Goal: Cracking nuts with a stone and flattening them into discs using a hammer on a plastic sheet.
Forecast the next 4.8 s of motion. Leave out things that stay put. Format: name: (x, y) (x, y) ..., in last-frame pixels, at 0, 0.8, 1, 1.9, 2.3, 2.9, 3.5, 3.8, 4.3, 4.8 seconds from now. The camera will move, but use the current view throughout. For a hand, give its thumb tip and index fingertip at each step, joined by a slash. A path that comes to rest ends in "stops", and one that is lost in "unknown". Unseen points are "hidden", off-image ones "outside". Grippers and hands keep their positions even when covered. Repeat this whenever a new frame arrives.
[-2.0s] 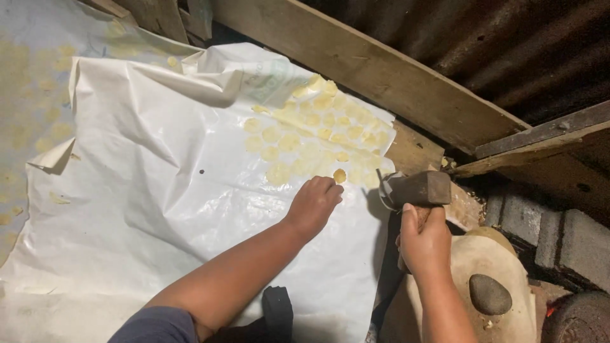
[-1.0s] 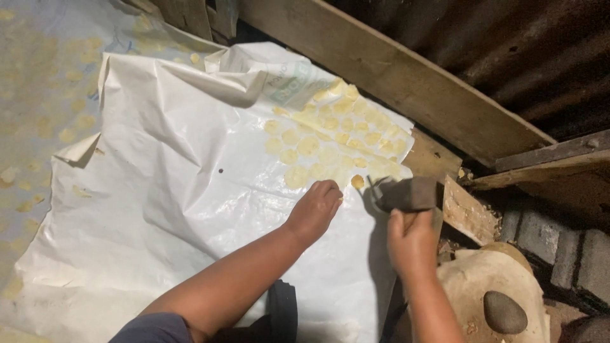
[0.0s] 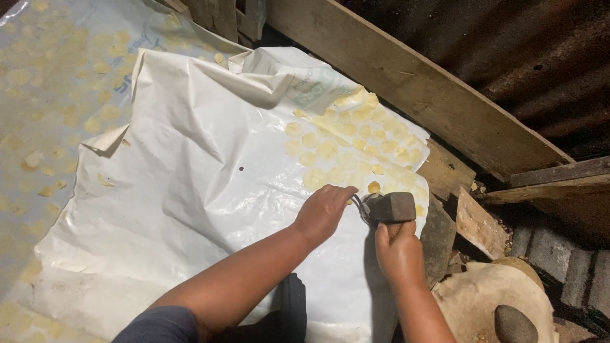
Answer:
square-headed hammer with wooden handle: (392, 213) (401, 191) (384, 191) (369, 187) (347, 205) (351, 185) (343, 198) (368, 280) (388, 284) (400, 276)
left hand: (345, 204)/(354, 189) (325, 202)/(331, 197) (332, 196)/(341, 180) (319, 198)/(328, 187) (291, 201)/(296, 169) (285, 195)/(299, 176) (281, 194)/(294, 174) (304, 194)/(290, 163) (309, 164)/(299, 135) unknown
right hand: (385, 230)/(400, 225) (378, 203)/(397, 207) (374, 204)/(390, 206) (357, 203)/(376, 206) (338, 223)/(357, 214) (341, 204)/(361, 204) (334, 216)/(351, 216) (358, 298)/(375, 285) (390, 320)/(407, 311) outside

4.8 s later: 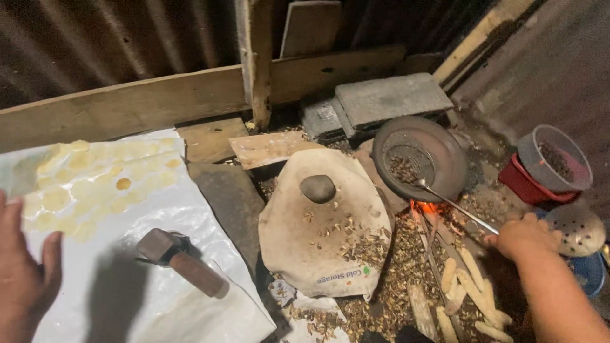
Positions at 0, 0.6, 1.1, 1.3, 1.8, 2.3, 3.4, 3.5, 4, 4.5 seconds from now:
wire mesh skimmer with metal handle: (421, 183) (440, 178) (440, 178) (440, 178) (440, 178) (439, 177) (419, 176) (419, 177) (428, 167) (428, 179)
perforated metal ladle: (570, 234) (570, 234) outside (536, 121) (412, 115) (521, 148) (585, 208) (602, 251) (580, 274) (543, 268)
right hand: (487, 239)/(508, 224) (519, 238)/(525, 244) (536, 243)/(536, 240) (494, 213)/(467, 213) (450, 214)/(428, 216) (463, 219)/(456, 217) (554, 274)/(563, 262) (577, 308)/(592, 301) (569, 321)/(568, 323) (569, 316)/(565, 327)

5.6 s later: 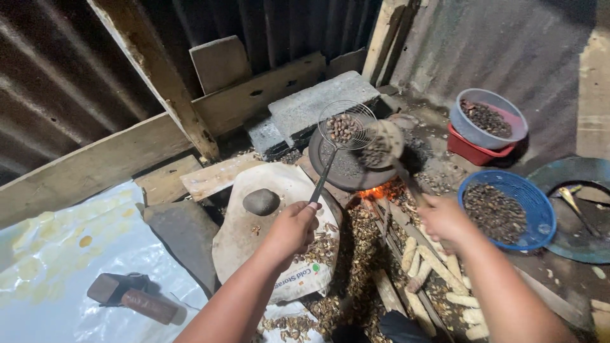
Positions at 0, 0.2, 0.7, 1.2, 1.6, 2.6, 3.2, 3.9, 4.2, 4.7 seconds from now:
wire mesh skimmer with metal handle: (336, 149) (334, 151) (332, 145) (332, 145) (333, 169) stops
perforated metal ladle: (394, 162) (396, 148) (376, 155) (370, 161) (468, 170) (472, 198) (509, 191) (493, 197) stops
flat wooden firewood stick: hidden hidden hidden hidden (399, 214) (399, 214) (399, 214) (400, 209) (396, 202) (402, 216)
left hand: (313, 204)/(322, 209) (309, 203)/(319, 208) (306, 198)/(317, 203) (304, 199)/(316, 202) (306, 211)/(315, 216) (263, 219)/(286, 234) (260, 233)/(276, 241) (282, 287)/(265, 273) stops
right hand: (422, 207)/(420, 201) (409, 202)/(416, 191) (393, 201)/(396, 187) (387, 216)/(389, 198) (445, 227)/(447, 216) (407, 215)/(406, 208) (453, 224)/(455, 220) (398, 215)/(406, 200) (401, 197)/(407, 204) (406, 230)/(417, 215)

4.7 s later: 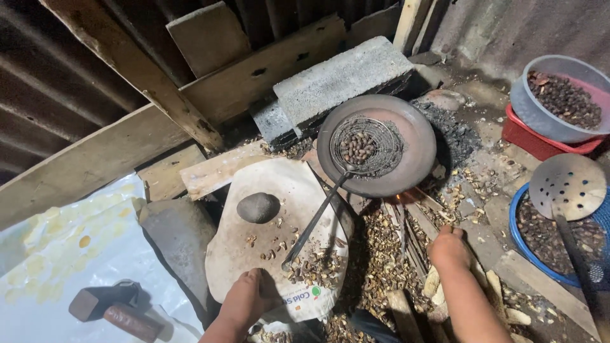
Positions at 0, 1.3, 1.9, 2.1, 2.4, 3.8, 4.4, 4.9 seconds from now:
wire mesh skimmer with metal handle: (347, 173) (347, 173) (347, 173) (347, 173) (347, 173) (347, 173) (380, 168) (384, 171)
flat wooden firewood stick: (429, 229) (444, 236) stops
left hand: (273, 306)/(261, 285) (276, 305)/(263, 285) (271, 304)/(260, 281) (277, 306)/(264, 287) (277, 307)/(264, 286) (272, 265)/(260, 254) (285, 268)/(284, 242) (329, 291)/(329, 255)
right hand: (433, 247)/(449, 230) (381, 236)/(378, 219) (398, 247)/(426, 238) (421, 256)/(417, 233) (425, 250)/(419, 230) (360, 232)/(362, 220) (406, 236)/(406, 211) (430, 213)/(431, 202)

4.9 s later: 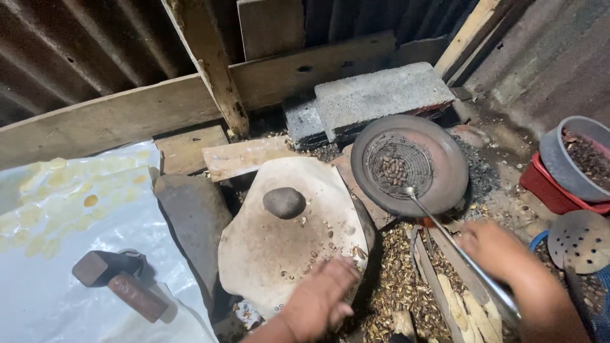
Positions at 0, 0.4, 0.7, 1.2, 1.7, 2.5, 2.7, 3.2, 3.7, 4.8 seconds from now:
rounded grey stone: (284, 203) (284, 203) (284, 203) (284, 203) (315, 252) (304, 242) (318, 241) (310, 236) (302, 231) (302, 232)
left hand: (354, 303)/(354, 266) (344, 284)/(339, 251) (332, 249)/(327, 224) (289, 221)/(310, 218) (275, 259)/(281, 256) (289, 245)/(287, 238) (283, 252)/(277, 239) (284, 255)/(277, 237) (278, 248)/(277, 244) (270, 246)/(267, 243)
right hand: (457, 237)/(456, 226) (377, 157)/(395, 157) (380, 164)/(385, 161) (305, 218)/(300, 197) (311, 262)/(300, 239) (307, 250)/(306, 222) (311, 248)/(319, 221) (304, 247)/(303, 225) (289, 241)/(294, 220) (295, 238)/(297, 220)

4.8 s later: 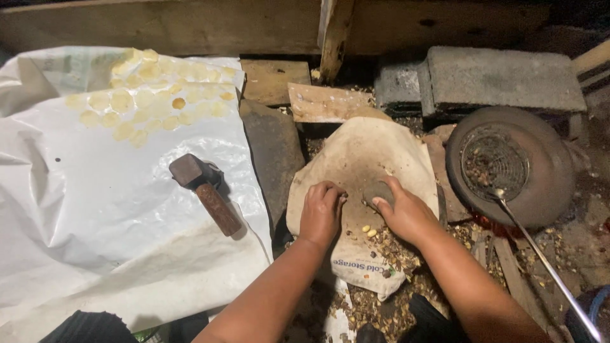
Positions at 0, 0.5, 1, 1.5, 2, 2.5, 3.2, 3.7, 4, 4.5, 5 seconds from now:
rounded grey stone: (378, 194) (370, 203) (372, 191) (365, 193) (364, 191) (350, 195) (355, 197) (352, 190) (348, 189) (373, 190) (367, 185)
left hand: (346, 198)/(343, 194) (349, 204)/(346, 200) (340, 203)/(343, 193) (345, 209)/(338, 193) (337, 202)/(336, 194) (338, 206)/(334, 187) (338, 205)/(329, 174) (329, 209)/(333, 199) (327, 207)/(333, 197) (345, 200)/(339, 171) (337, 201)/(340, 188)
right hand: (377, 199)/(381, 181) (376, 213)/(370, 192) (368, 206)/(373, 180) (362, 210)/(364, 185) (362, 202)/(370, 183) (356, 208)/(354, 184) (359, 209)/(356, 189) (353, 201)/(362, 179) (347, 201)/(353, 184) (375, 200)/(378, 176) (366, 198)/(366, 175)

